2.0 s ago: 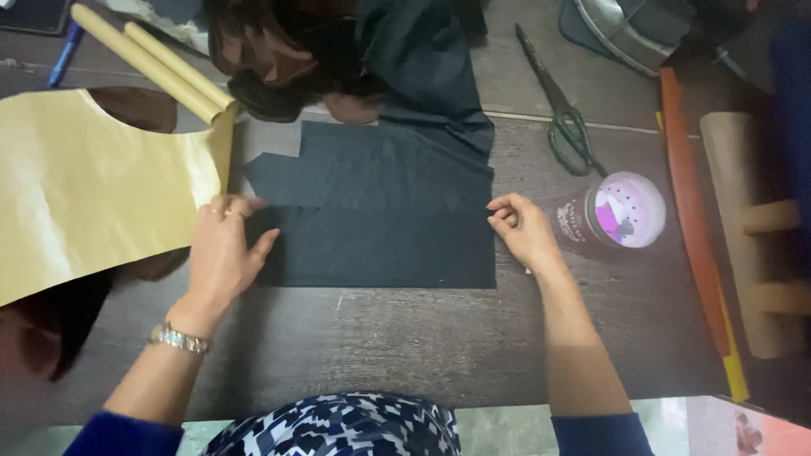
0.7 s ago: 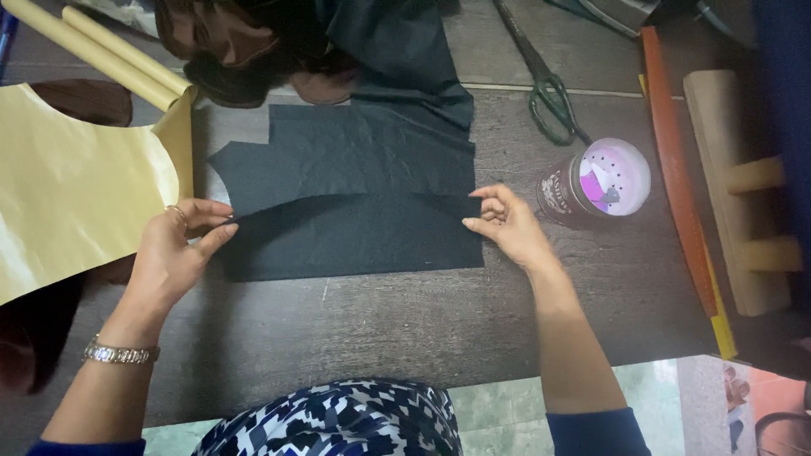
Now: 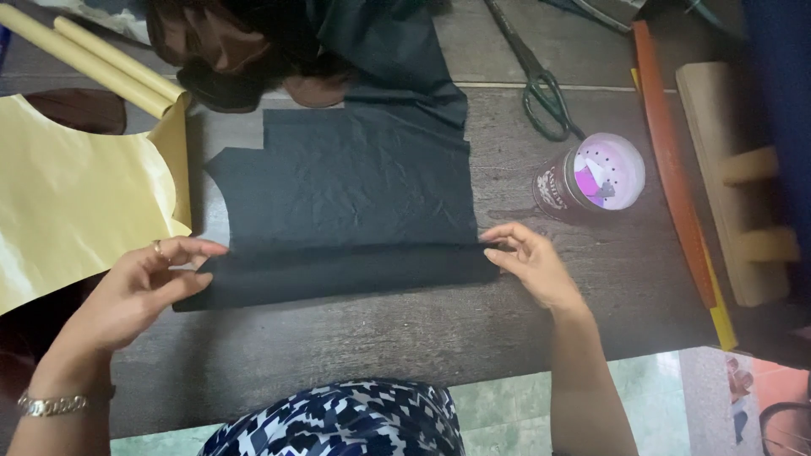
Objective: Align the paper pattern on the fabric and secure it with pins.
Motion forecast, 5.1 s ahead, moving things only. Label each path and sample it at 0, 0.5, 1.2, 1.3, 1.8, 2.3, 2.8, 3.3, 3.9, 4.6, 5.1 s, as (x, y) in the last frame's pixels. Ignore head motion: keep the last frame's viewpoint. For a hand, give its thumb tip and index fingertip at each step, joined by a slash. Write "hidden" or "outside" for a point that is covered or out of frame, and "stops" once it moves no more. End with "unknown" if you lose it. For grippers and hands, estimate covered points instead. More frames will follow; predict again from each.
left hand: (205, 276)/(219, 269) (229, 240)/(236, 225) (229, 232)/(233, 219) (231, 233)/(232, 218) (240, 239)/(232, 218) (235, 246)/(237, 229) (239, 250)/(248, 240) (242, 240)/(240, 220) (241, 233)/(238, 215) (266, 233)/(262, 203) (399, 275)/(398, 229)
right hand: (487, 253)/(483, 243) (468, 228)/(474, 228) (467, 223)/(474, 224) (468, 223)/(475, 224) (472, 229)/(477, 232) (478, 232)/(479, 228) (476, 245)/(481, 237) (477, 224)/(467, 216) (505, 219)/(495, 209) (486, 217)/(477, 205) (405, 246)/(404, 212)

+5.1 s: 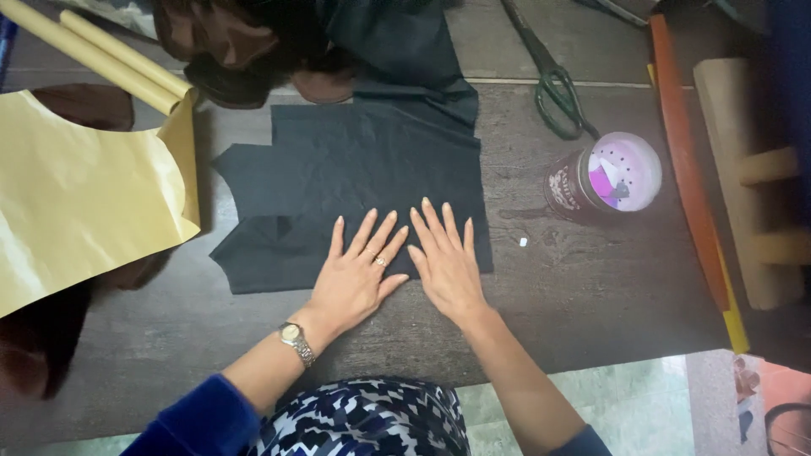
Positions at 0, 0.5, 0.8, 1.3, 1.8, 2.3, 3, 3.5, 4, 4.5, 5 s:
yellow paper bodice pattern: (61, 200) (61, 200) (61, 200) (61, 200) (61, 200) (61, 200) (115, 231) (271, 298) (253, 302) (220, 238) (234, 228)
left hand: (407, 277)/(407, 230) (272, 255)/(243, 208) (371, 263)/(369, 216) (321, 252)/(305, 208) (380, 262)/(373, 216) (289, 257)/(278, 221) (341, 241)/(357, 191) (254, 257)/(243, 272) (145, 343)/(85, 287) (44, 261)/(51, 269) (81, 212)/(62, 194)
right hand: (413, 247)/(412, 213) (414, 248)/(415, 211) (372, 255)/(374, 214) (458, 241)/(465, 205) (399, 248)/(407, 210) (497, 230)/(510, 199) (456, 204)/(411, 191) (431, 217)/(452, 185) (414, 267)/(378, 216) (454, 209)/(459, 201) (449, 206)/(476, 203)

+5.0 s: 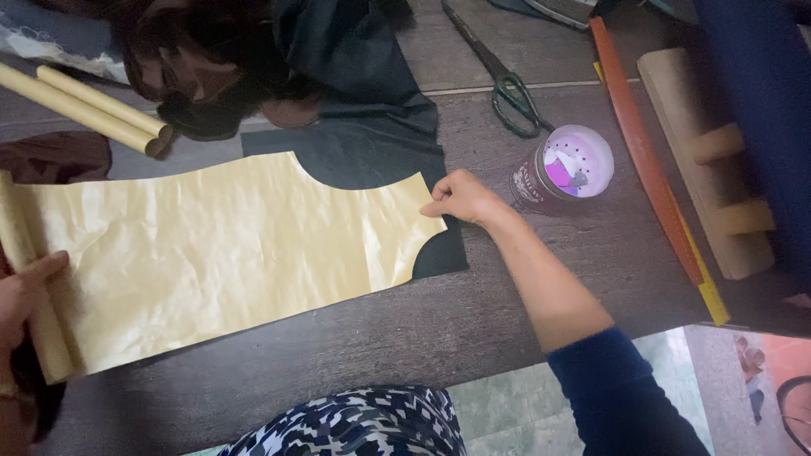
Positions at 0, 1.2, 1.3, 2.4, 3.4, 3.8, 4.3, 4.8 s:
yellow paper bodice pattern: (215, 253) (224, 234) (225, 234) (240, 232) (243, 230) stops
left hand: (65, 254)/(46, 238) (68, 226)/(55, 224) (68, 223)/(55, 215) (395, 292)/(411, 269) (402, 295)/(413, 275) (402, 297)/(413, 277) (401, 297)/(413, 277) (225, 244)/(217, 221)
right hand: (423, 212)/(447, 207) (432, 213)/(442, 210) (432, 214)/(442, 212) (437, 212)/(443, 210) (433, 206)/(438, 200) (431, 212)/(436, 193) (434, 256)/(440, 230) (437, 230)/(451, 224)

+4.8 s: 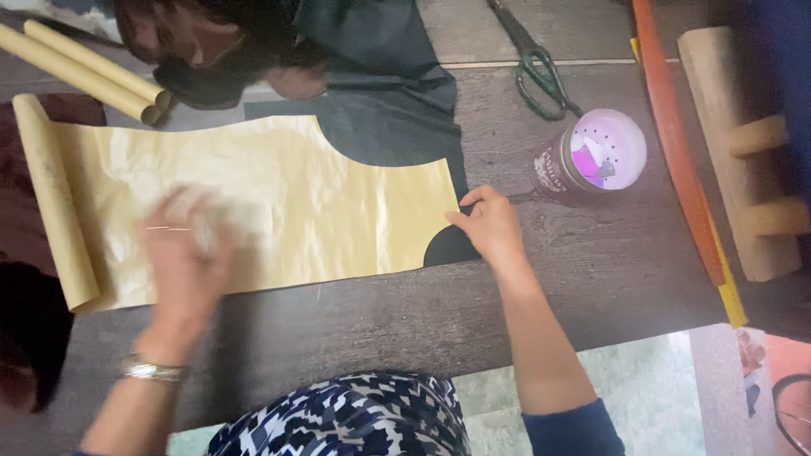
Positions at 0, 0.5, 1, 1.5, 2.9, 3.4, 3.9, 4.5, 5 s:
yellow paper bodice pattern: (250, 206) (248, 208) (249, 208) (249, 210) (263, 205) (264, 205) (269, 206) stops
left hand: (227, 221)/(218, 197) (104, 255)/(2, 241) (58, 266)/(52, 256) (63, 270)/(64, 280) (402, 274)/(416, 268) (407, 271)/(418, 268) (404, 269)/(411, 255) (304, 295)/(311, 273) (280, 288)/(288, 279)
right hand: (450, 215)/(465, 209) (453, 213)/(463, 217) (457, 211)/(465, 216) (457, 208)/(466, 213) (457, 224)/(461, 225) (432, 258)/(425, 253) (417, 262)/(419, 262) (413, 263)/(431, 270) (412, 261)/(431, 272)

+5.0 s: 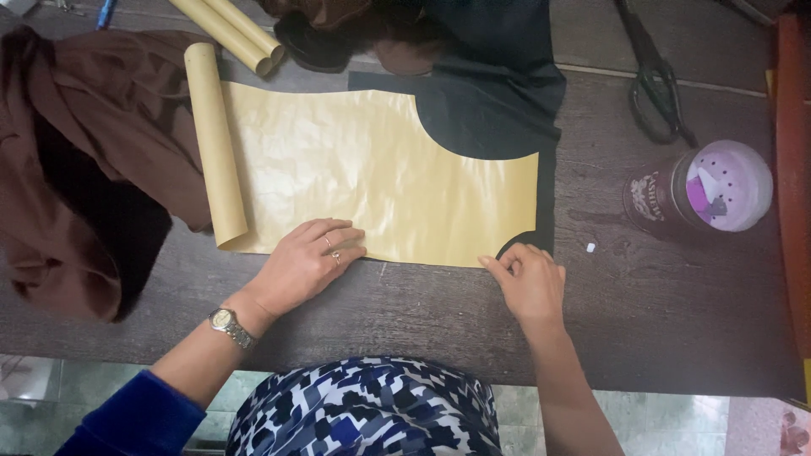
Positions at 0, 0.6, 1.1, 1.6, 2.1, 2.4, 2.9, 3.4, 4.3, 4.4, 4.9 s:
left hand: (352, 258)/(361, 250) (355, 268)/(358, 257) (360, 271)/(358, 261) (400, 248)/(400, 247) (383, 260)/(390, 255) (376, 252)/(379, 249) (264, 230)/(183, 190) (249, 236)/(204, 190) (376, 261)/(377, 253) stops

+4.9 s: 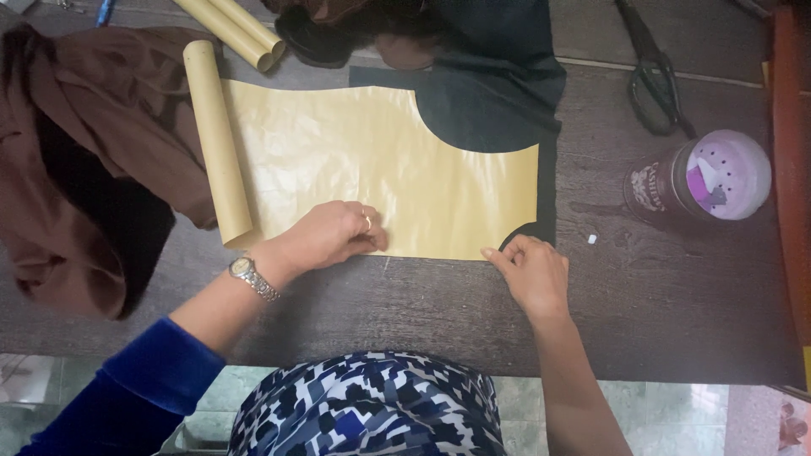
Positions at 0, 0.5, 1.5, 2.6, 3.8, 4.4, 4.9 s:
left hand: (377, 252)/(379, 249) (372, 251)/(372, 251) (381, 251)/(384, 251) (417, 235)/(478, 256) (429, 243)/(476, 259) (385, 249)/(443, 223) (384, 234)/(430, 224)
right hand: (485, 250)/(503, 267) (485, 250)/(503, 267) (487, 251)/(505, 267) (517, 222)/(526, 224) (511, 223)/(503, 204) (451, 232)/(478, 195) (433, 233)/(467, 195)

